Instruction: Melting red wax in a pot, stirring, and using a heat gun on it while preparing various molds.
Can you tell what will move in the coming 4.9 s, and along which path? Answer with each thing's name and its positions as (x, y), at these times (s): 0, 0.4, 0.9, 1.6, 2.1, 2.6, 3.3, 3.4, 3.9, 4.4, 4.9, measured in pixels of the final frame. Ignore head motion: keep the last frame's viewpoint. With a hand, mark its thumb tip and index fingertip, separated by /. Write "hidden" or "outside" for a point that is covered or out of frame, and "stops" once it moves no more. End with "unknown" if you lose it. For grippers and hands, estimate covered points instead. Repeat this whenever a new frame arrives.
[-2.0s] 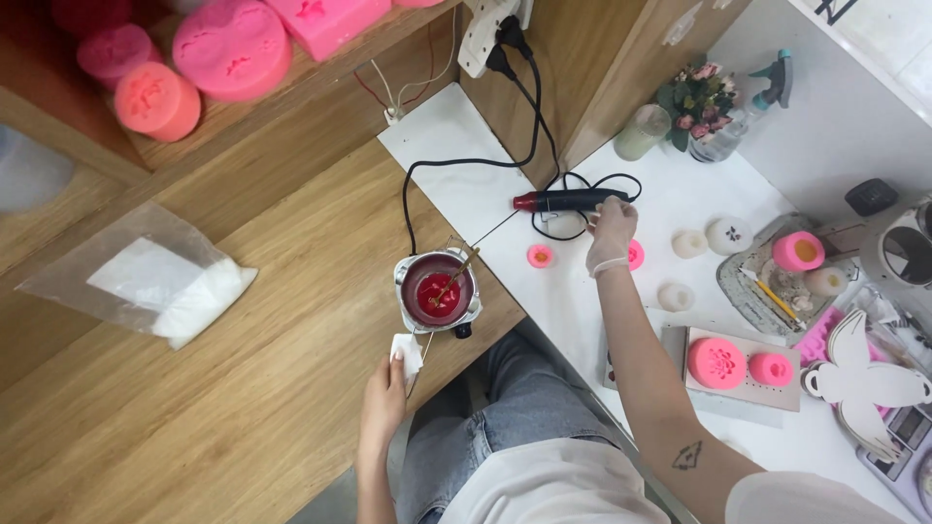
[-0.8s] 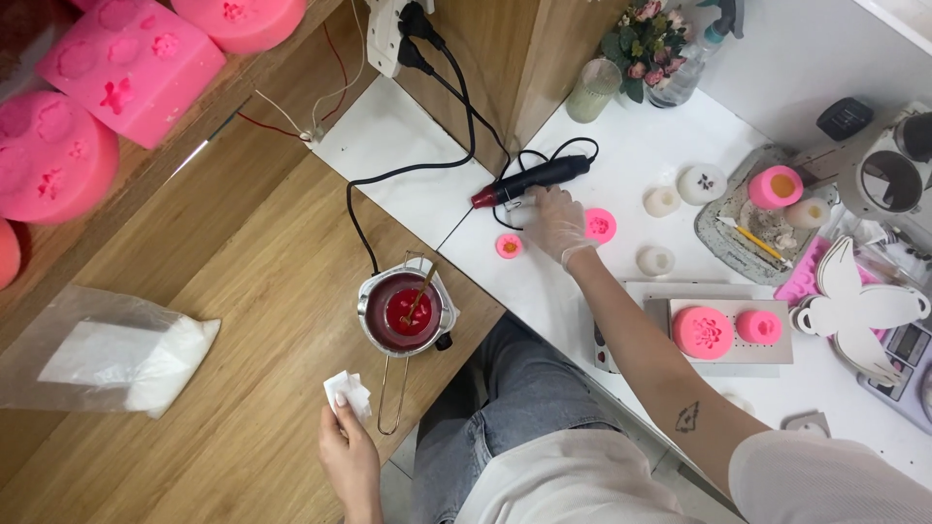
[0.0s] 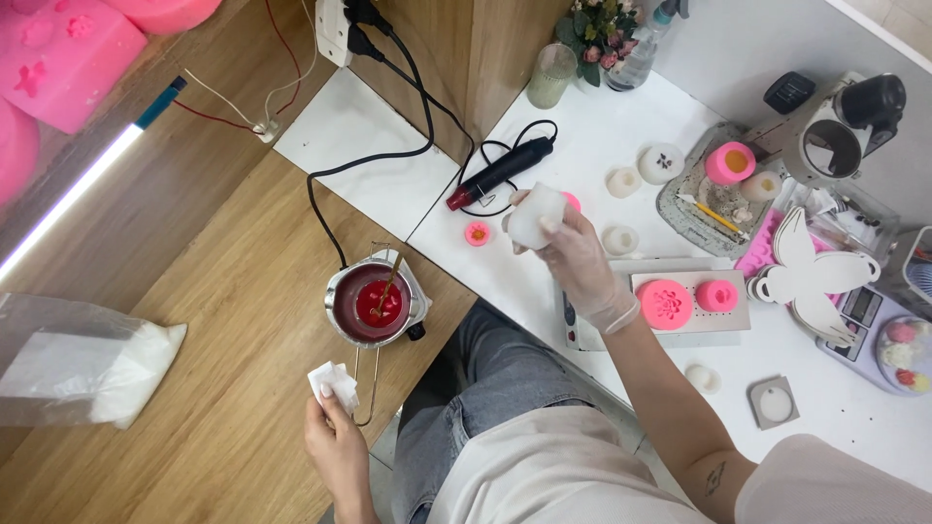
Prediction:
translucent white silicone mold: (534, 218) (523, 208) (571, 190) (588, 157) (586, 168) stops
small pink mold with orange center: (478, 233) (478, 233) (478, 233) (478, 233) (478, 233) (484, 226) (551, 240) (559, 241) (613, 212) (609, 199) (606, 204)
left hand: (324, 387)/(337, 387) (326, 388)/(341, 388) (326, 392)/(340, 396) (318, 392)/(332, 396) (322, 391)/(334, 394) (315, 398)/(327, 399) (327, 392)/(345, 410) (328, 392)/(346, 411) (329, 392)/(343, 403) stops
right hand: (545, 219)/(524, 193) (555, 188)/(493, 198) (559, 204)/(583, 172) (584, 175)/(593, 139) (497, 232)/(509, 191) (476, 238)/(487, 216) (554, 261)/(542, 217) (561, 263)/(553, 218) (611, 234)/(604, 196) (615, 210)/(610, 185) (618, 208)/(607, 186)

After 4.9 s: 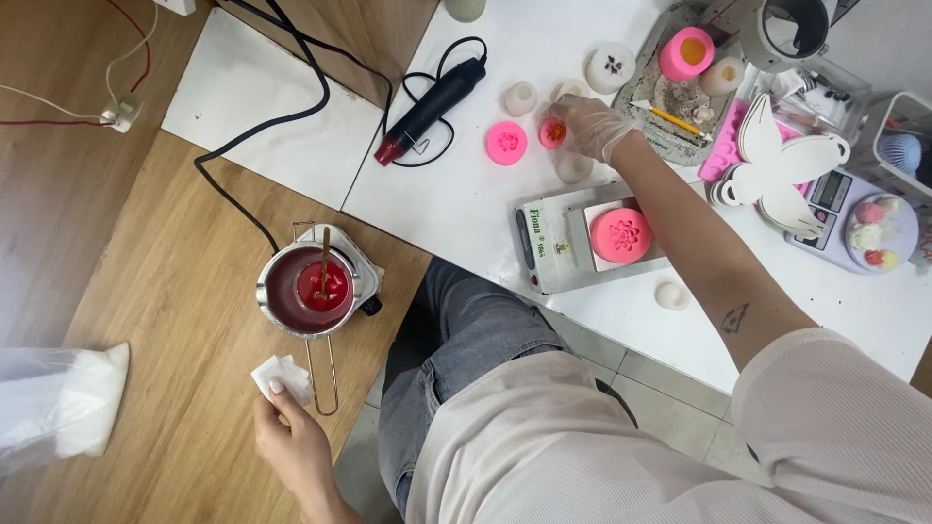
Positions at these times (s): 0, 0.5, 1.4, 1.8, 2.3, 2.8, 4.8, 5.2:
black heat gun with red nozzle: (431, 109) (431, 109) (431, 111) (459, 108) (477, 153) (417, 166) (354, 232) (377, 245)
folded white tissue: (281, 380) (283, 381) (271, 419) (262, 464) (273, 441) (282, 446) hidden outside
left hand: (274, 384)/(292, 399) (276, 384)/(295, 398) (263, 431)/(293, 440) (255, 475)/(282, 480) (264, 456)/(289, 461) (275, 459)/(297, 464) unknown
right hand: (567, 136)/(553, 111) (571, 112)/(561, 111) (436, 81)/(447, 104) (455, 68)/(459, 78) (524, 70)/(501, 93) (461, 124)/(436, 97) (412, 101)/(377, 83) (435, 110)/(394, 121)

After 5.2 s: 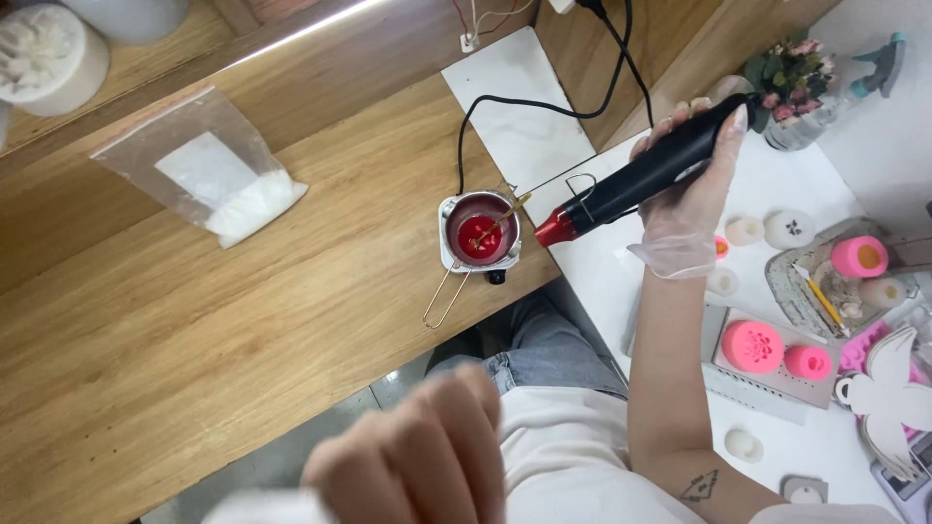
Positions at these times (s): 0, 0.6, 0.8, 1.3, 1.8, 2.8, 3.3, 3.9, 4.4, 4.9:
black heat gun with red nozzle: (648, 170) (627, 162) (625, 174) (574, 171) (541, 182) stops
folded white tissue: (262, 509) (375, 312) (386, 285) (418, 293) (437, 292) (451, 293) (447, 292) (446, 291) (435, 285) (424, 278)
left hand: (362, 518)/outside (358, 320)/(383, 313) (372, 288)/(398, 291) (405, 289)/(412, 303) (425, 289)/(428, 301) (444, 295)/(451, 309) (440, 292)/(449, 308) (439, 292)/(448, 309) (428, 284)/(436, 294) (415, 274)/(418, 283)
right hand: (749, 112)/(703, 110) (731, 113)/(673, 84) (730, 123)/(668, 124) (646, 136)/(631, 122) (597, 156)/(584, 144) (581, 152)/(569, 144) (581, 152)/(567, 145) (581, 154)/(566, 144) (573, 152)/(559, 141) (576, 148)/(564, 137)

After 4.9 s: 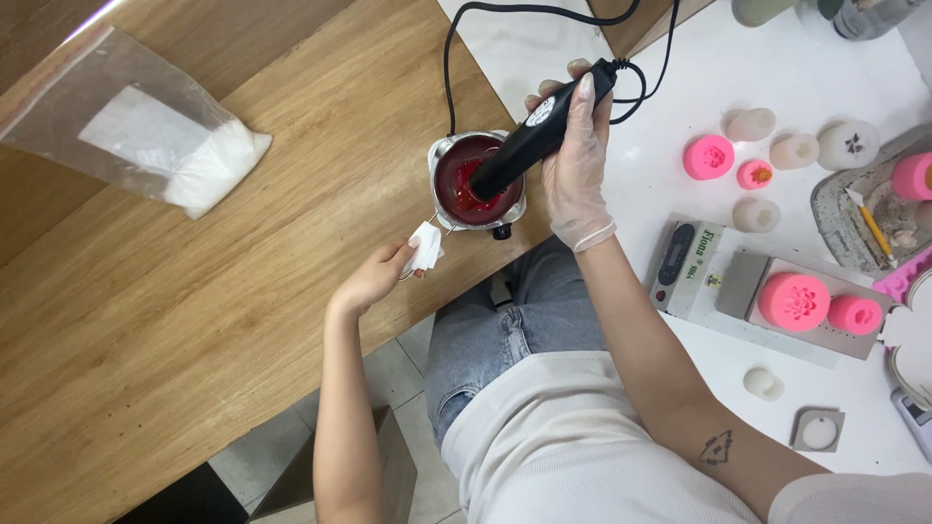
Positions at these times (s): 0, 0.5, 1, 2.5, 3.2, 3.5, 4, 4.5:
black heat gun with red nozzle: (537, 134) (544, 133) (541, 130) (526, 126) (520, 125) (525, 123) (531, 119) (540, 106)
right hand: (589, 91)/(574, 73) (584, 91)/(564, 70) (567, 92)/(550, 72) (538, 94)/(526, 68) (546, 86)/(531, 55) (558, 86)/(544, 53) (567, 84)/(558, 56) (586, 70)/(581, 46)

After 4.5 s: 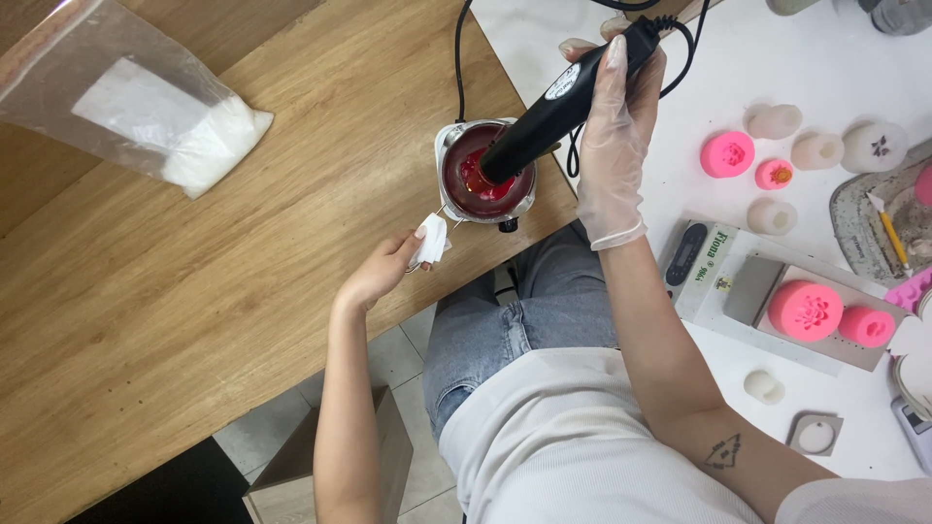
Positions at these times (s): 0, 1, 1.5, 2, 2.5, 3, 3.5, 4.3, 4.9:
black heat gun with red nozzle: (564, 102) (519, 99) (524, 96) (541, 88) (556, 78) (530, 101) (520, 116) (521, 124) (517, 125)
folded white tissue: (431, 240) (431, 233) (410, 231) (568, 196) (564, 160) (553, 180) (487, 246) (395, 236) (427, 253)
steel melting pot with wire handle: (486, 172) (464, 168) (460, 177) (460, 177) (460, 177) (460, 177) (460, 177) (460, 177) (468, 177)
gold stirring spoon: (542, 170) (542, 170) (542, 170) (542, 170) (496, 160) (485, 179) (465, 201) (486, 186) (486, 186)
left hand: (420, 234)/(427, 246) (416, 232)/(429, 237) (398, 229)/(412, 238) (555, 207)/(544, 202) (545, 190)/(540, 171) (530, 200)/(527, 190) (471, 260)/(465, 244) (382, 246)/(386, 242) (408, 253)/(417, 264)
right hand: (617, 64)/(610, 37) (537, 87)/(564, 45) (540, 84)/(565, 47) (566, 70)/(588, 32) (590, 61)/(614, 24) (525, 109)/(546, 56) (503, 128)/(523, 73) stops

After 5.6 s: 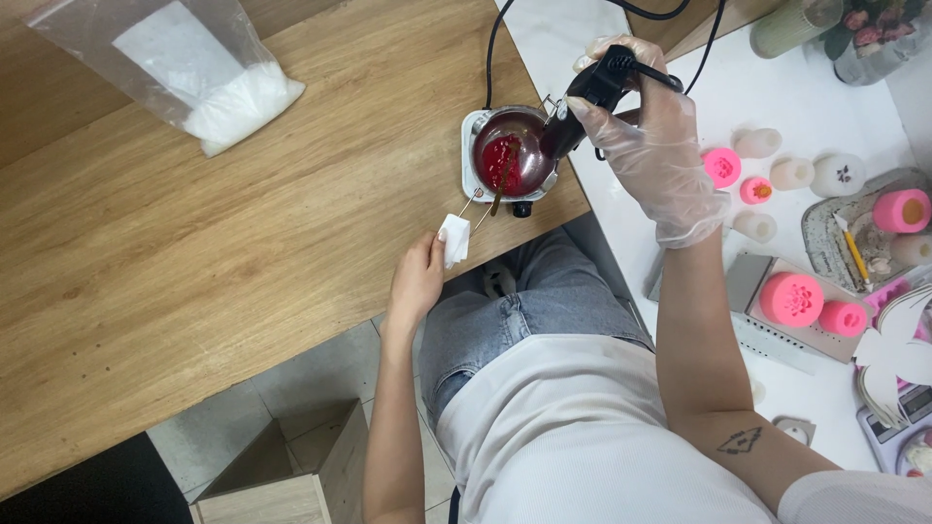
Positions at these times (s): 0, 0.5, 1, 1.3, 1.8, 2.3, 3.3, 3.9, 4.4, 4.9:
black heat gun with red nozzle: (587, 102) (581, 83) (620, 75) (639, 81) (697, 116) (649, 108) (642, 93) (644, 95) (656, 90) (669, 88)
steel melting pot with wire handle: (513, 153) (516, 152) (520, 149) (517, 147) (529, 143) (535, 141) (535, 139) (537, 137) (532, 140) (531, 145)
right hand: (567, 104)/(596, 57) (572, 91)/(613, 42) (658, 55)/(679, 26) (743, 55)/(720, 57) (801, 120)/(754, 124) (725, 66)/(697, 83) (684, 73)/(676, 87) (668, 72)/(670, 86) (682, 71)/(677, 81) (712, 93)/(718, 89)

